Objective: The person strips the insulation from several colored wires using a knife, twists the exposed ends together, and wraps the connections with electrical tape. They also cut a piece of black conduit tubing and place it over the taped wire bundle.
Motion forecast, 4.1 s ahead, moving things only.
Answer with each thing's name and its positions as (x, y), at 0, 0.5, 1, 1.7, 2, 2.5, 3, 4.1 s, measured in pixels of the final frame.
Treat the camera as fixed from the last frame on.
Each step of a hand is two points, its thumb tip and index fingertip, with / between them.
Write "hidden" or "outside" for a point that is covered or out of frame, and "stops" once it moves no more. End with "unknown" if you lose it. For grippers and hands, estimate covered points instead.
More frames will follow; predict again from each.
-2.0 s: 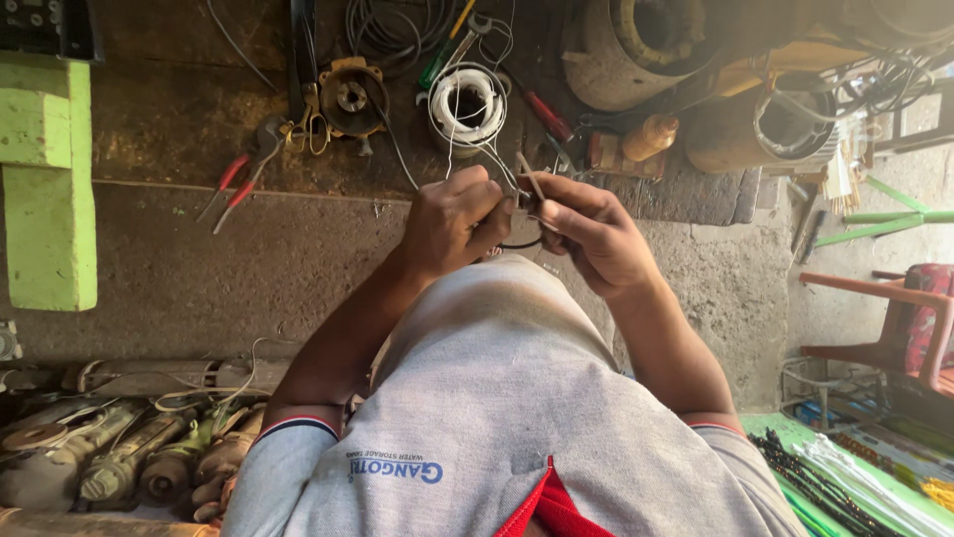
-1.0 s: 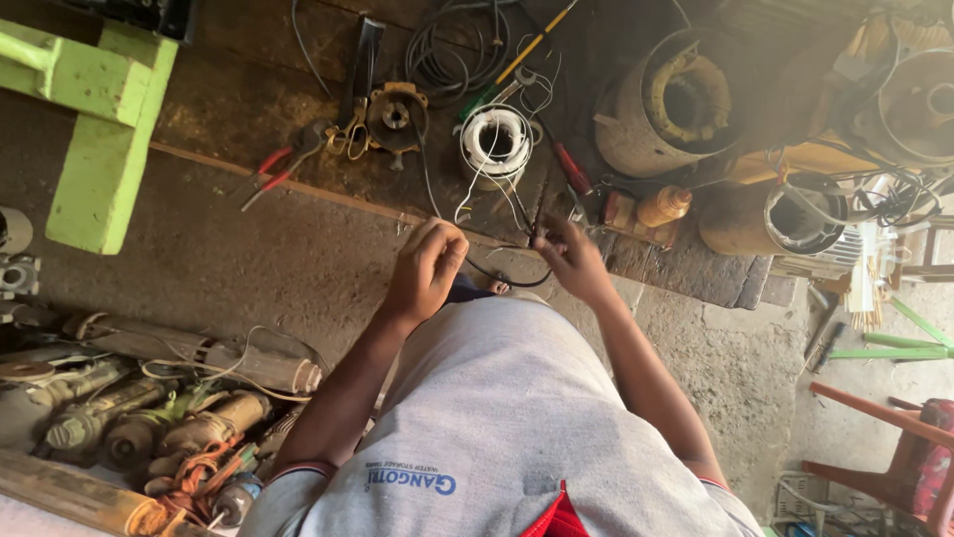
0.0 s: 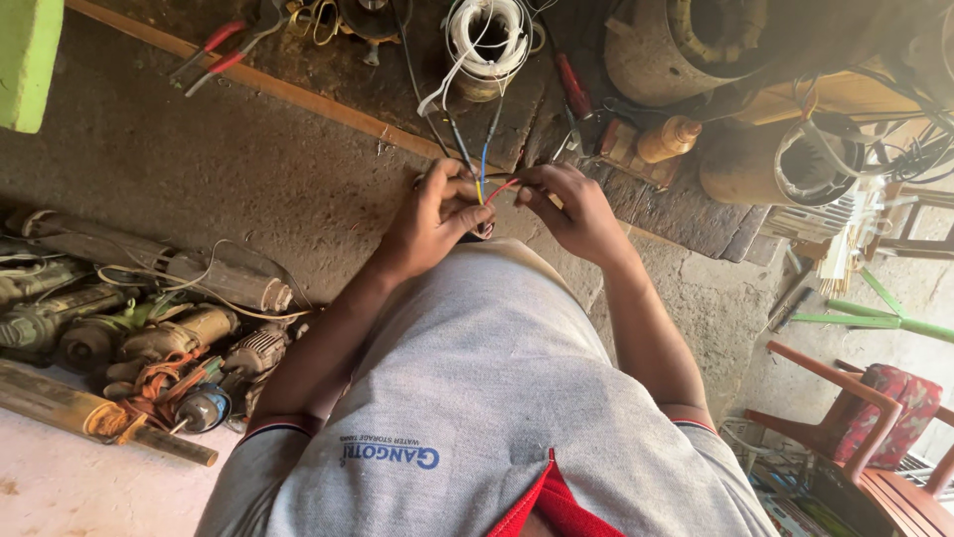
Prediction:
black cable with colored wire ends: (480, 182) (481, 187) (437, 173) (415, 136) (405, 128) (404, 131) (400, 128) (404, 112)
white stator lead wires: (447, 90) (447, 90) (447, 90) (416, 99) (407, 98) (410, 100) (411, 102) (420, 85)
left hand: (487, 211)/(472, 179) (500, 222)/(499, 201) (460, 212)/(454, 200) (433, 163)/(436, 162) (431, 154)/(436, 152) (424, 156)/(435, 155) (426, 150)/(431, 152) (433, 150)/(432, 147)
right hand: (521, 193)/(518, 176) (506, 196)/(507, 185) (447, 143)/(430, 104) (465, 183)/(456, 181) (451, 184)/(450, 166) (450, 182)/(448, 168) stops

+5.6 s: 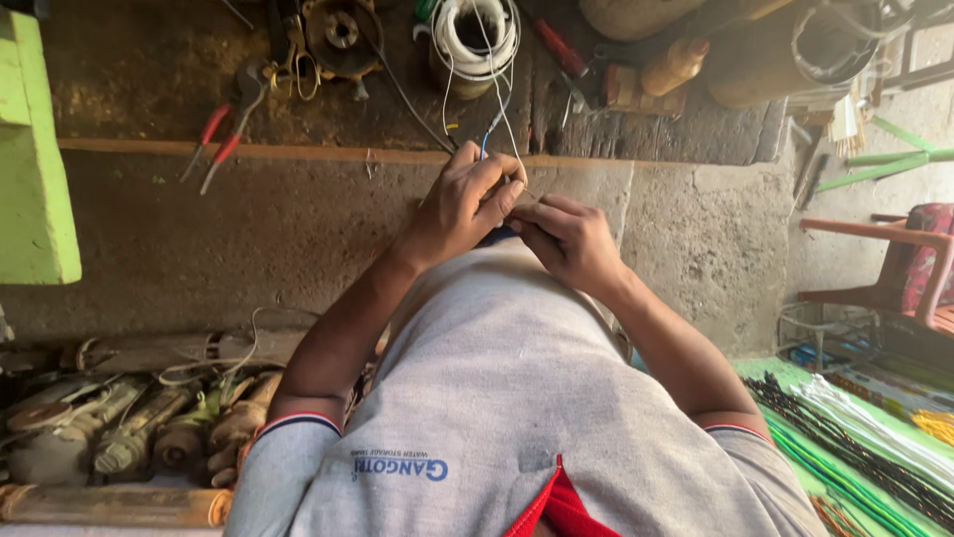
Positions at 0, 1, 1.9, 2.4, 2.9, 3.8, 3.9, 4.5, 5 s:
right hand: (529, 207)/(523, 191) (537, 184)/(538, 174) (531, 204)/(525, 201) (524, 203)/(513, 204) (528, 192)/(539, 179) (539, 190)/(541, 186) (541, 184)/(538, 190) (539, 189)/(544, 179) (575, 105)/(578, 103)

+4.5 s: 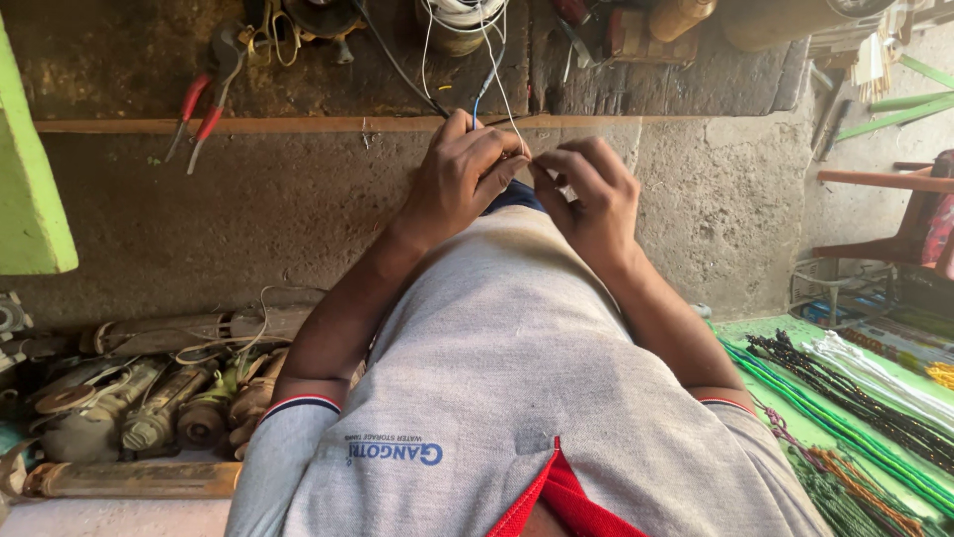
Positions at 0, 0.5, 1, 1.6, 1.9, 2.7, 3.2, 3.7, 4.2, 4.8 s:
black cable with colored wire ends: (474, 119) (483, 115) (498, 130) (499, 129) (507, 133) (495, 147) (499, 143) (516, 156) (517, 162) (512, 167)
white stator lead wires: (507, 104) (498, 93) (488, 102) (481, 99) (485, 100) (475, 113) (484, 111) (492, 98) (483, 111) (485, 115)
flat dark knife blade: hidden hidden hidden hidden hidden hidden (645, 82) (609, 117) (572, 152) (550, 148)
left hand: (528, 165)/(518, 153) (527, 152)/(520, 148) (535, 157)/(513, 136) (535, 154)/(525, 136) (543, 164)/(536, 139) (537, 168)/(528, 144) (534, 148)/(533, 134) (536, 131)/(533, 113) (546, 142)/(534, 121) (539, 151)/(529, 123)
right hand: (535, 168)/(540, 157) (573, 79)/(576, 77) outside outside outside (564, 27)/(573, 12) (612, 146)/(603, 91) (609, 159)/(584, 117) (564, 179)/(572, 103) (557, 174)/(554, 124)

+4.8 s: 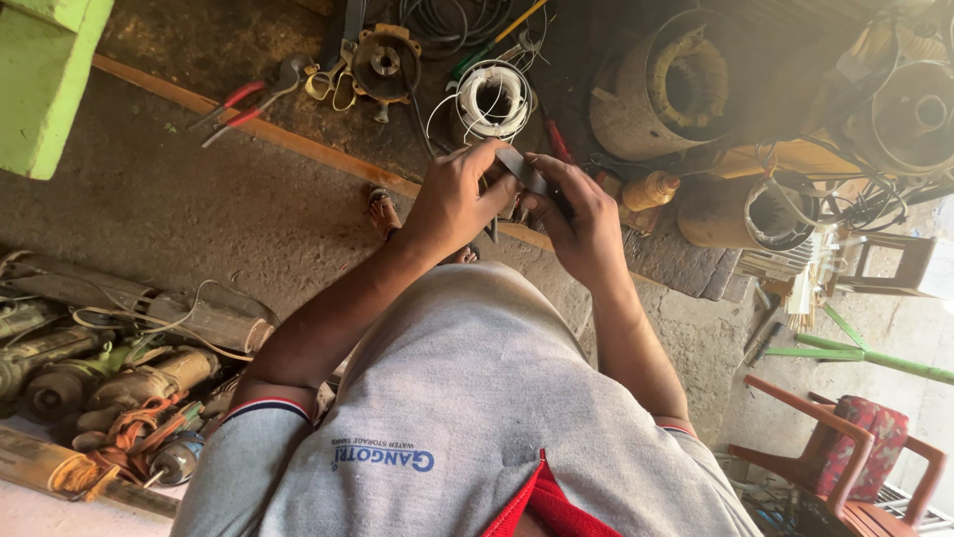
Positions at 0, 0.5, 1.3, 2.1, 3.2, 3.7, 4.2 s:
black cable with colored wire ends: (489, 185) (484, 175) (483, 171) (488, 170) (492, 175) (491, 173) (493, 166)
flat dark knife blade: (525, 173) (535, 173) hidden (580, 134) stops
left hand: (515, 179)/(513, 154) (529, 181)/(525, 171) (524, 173)/(519, 169) (516, 190)/(514, 185) (514, 212)/(516, 194) (510, 213)/(516, 193) (506, 203)/(518, 182)
right hand: (524, 199)/(532, 158) (548, 199)/(541, 170) (722, 144)/(735, 110) (574, 156)/(578, 121) (530, 188)/(528, 185) (527, 208)/(530, 195) (542, 203)/(543, 193)

